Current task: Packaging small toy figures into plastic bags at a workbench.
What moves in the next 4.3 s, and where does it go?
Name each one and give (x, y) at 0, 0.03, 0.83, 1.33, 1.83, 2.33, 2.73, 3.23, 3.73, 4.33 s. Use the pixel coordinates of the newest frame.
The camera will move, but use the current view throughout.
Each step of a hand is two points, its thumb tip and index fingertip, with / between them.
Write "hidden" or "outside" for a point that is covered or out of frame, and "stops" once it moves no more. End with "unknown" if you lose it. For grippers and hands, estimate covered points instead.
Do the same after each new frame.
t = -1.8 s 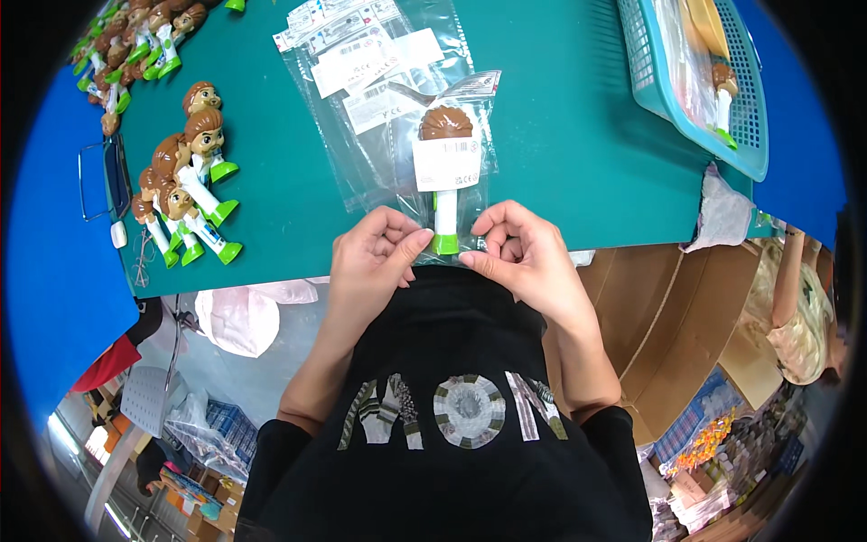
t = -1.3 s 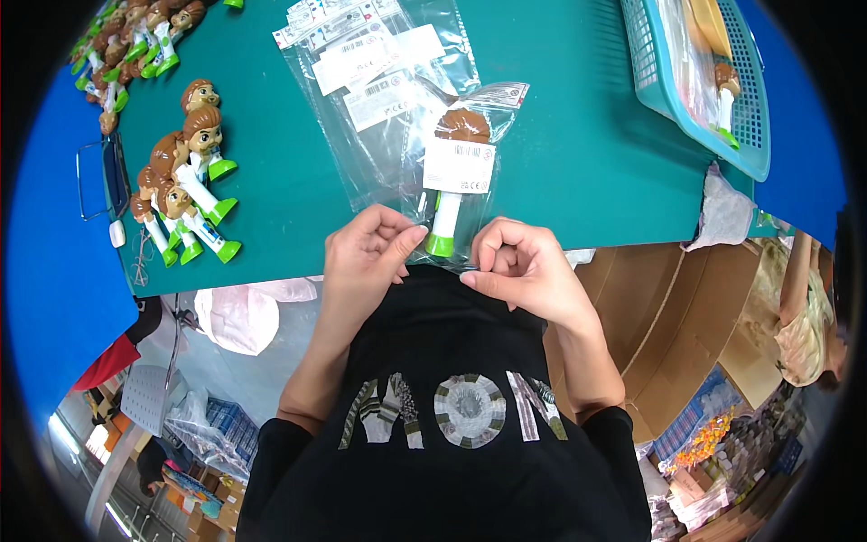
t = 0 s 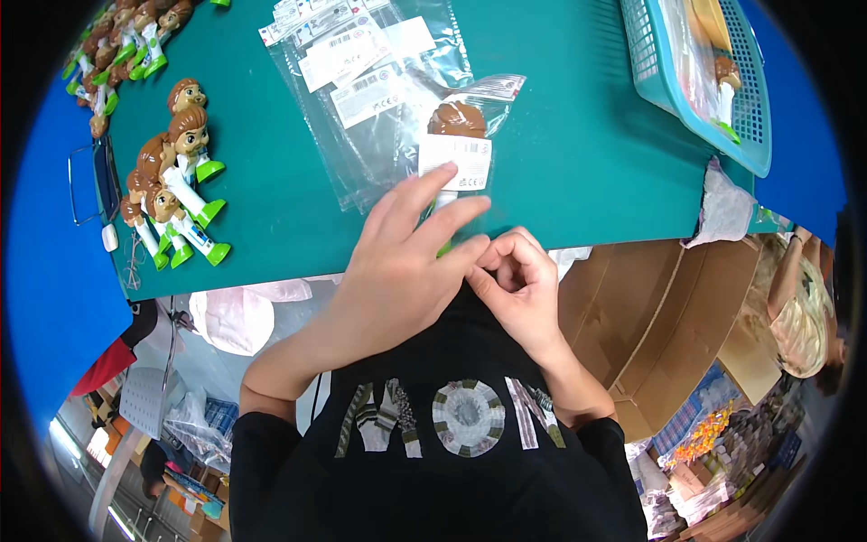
clear labeled bag containing a toy figure: (454, 171) (452, 171) (453, 175) (456, 177) (455, 177) (452, 175) (450, 176) (527, 182) hidden hidden
brown-haired white and green toy figure: (175, 179) (175, 179) (175, 179) (175, 179) (175, 179) (175, 179) (175, 179) (175, 179) (175, 179) (178, 146)
left hand: (453, 266)/(473, 252) (452, 265)/(470, 252) (453, 268)/(454, 263) (453, 271)/(453, 264) (454, 269)/(453, 263) (458, 264)/(461, 250) (413, 229)/(403, 191) (414, 235)/(408, 215) (286, 204)/(271, 194) (206, 175)/(178, 164)
right hand: (467, 267)/(483, 264) (468, 268)/(484, 266) (469, 270)/(468, 262) (469, 279)/(479, 273) (489, 260)/(485, 254) (477, 273)/(491, 273) (471, 274)/(471, 269) (558, 278)/(559, 275) (622, 362)/(616, 368) (726, 313)/(730, 306)

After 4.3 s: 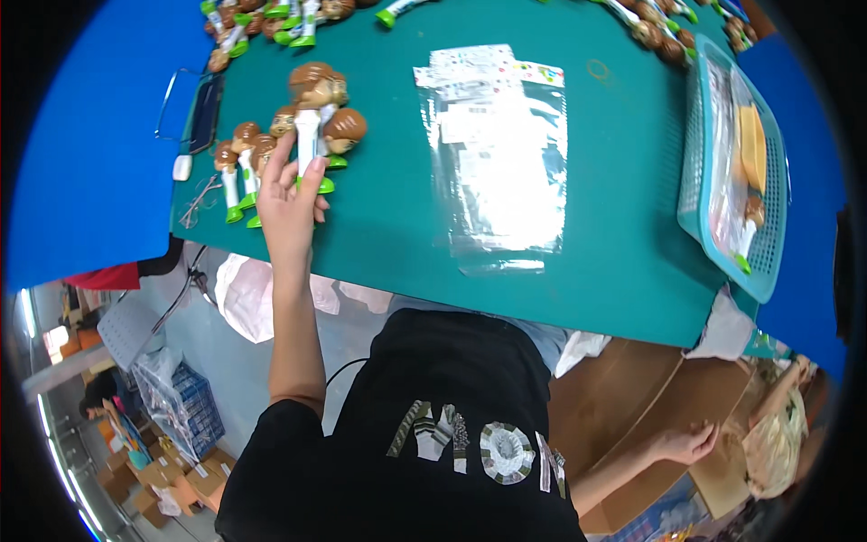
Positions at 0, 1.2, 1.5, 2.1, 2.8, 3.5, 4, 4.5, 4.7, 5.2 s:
brown-haired white and green toy figure: (310, 127) (561, 219) (548, 200) (564, 207) (564, 208) (540, 282) (517, 282) (529, 226) (538, 203) (528, 173)
clear plastic bag with white label: hidden (481, 159) (480, 153) (493, 154) (529, 171) (546, 183) (531, 187) (531, 182) (533, 185) (524, 173)
left hand: (327, 165)/(299, 142) (459, 223)/(461, 211) (464, 224)/(468, 212) (482, 233)/(494, 223) (474, 246)/(486, 213) (500, 266)/(537, 220) (499, 273)/(521, 225) (499, 274)/(517, 221) (505, 283)/(525, 226) (498, 280)/(512, 225)
right hand: (708, 421)/(713, 416) (569, 225)/(532, 215) (555, 202)/(519, 187) (568, 212)/(532, 196) (577, 211)/(539, 196) (545, 299)/(507, 292) (495, 347)/(538, 281) (522, 295)/(552, 260) (527, 268)/(560, 233) (524, 244)/(546, 212)

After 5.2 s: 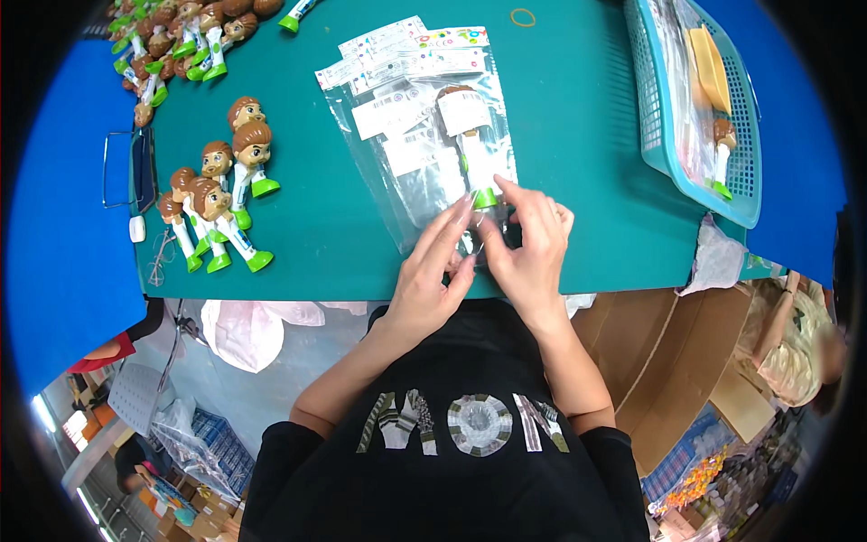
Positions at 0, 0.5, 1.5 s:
brown-haired white and green toy figure: (471, 145) (453, 131) (450, 132)
clear plastic bag with white label: (467, 146) (450, 139) (447, 142)
left hand: (465, 262)/(466, 204) (448, 266)/(450, 223) (429, 253)/(432, 249)
right hand: (483, 219)/(499, 182) (478, 205)/(491, 169) (443, 261)/(448, 252)

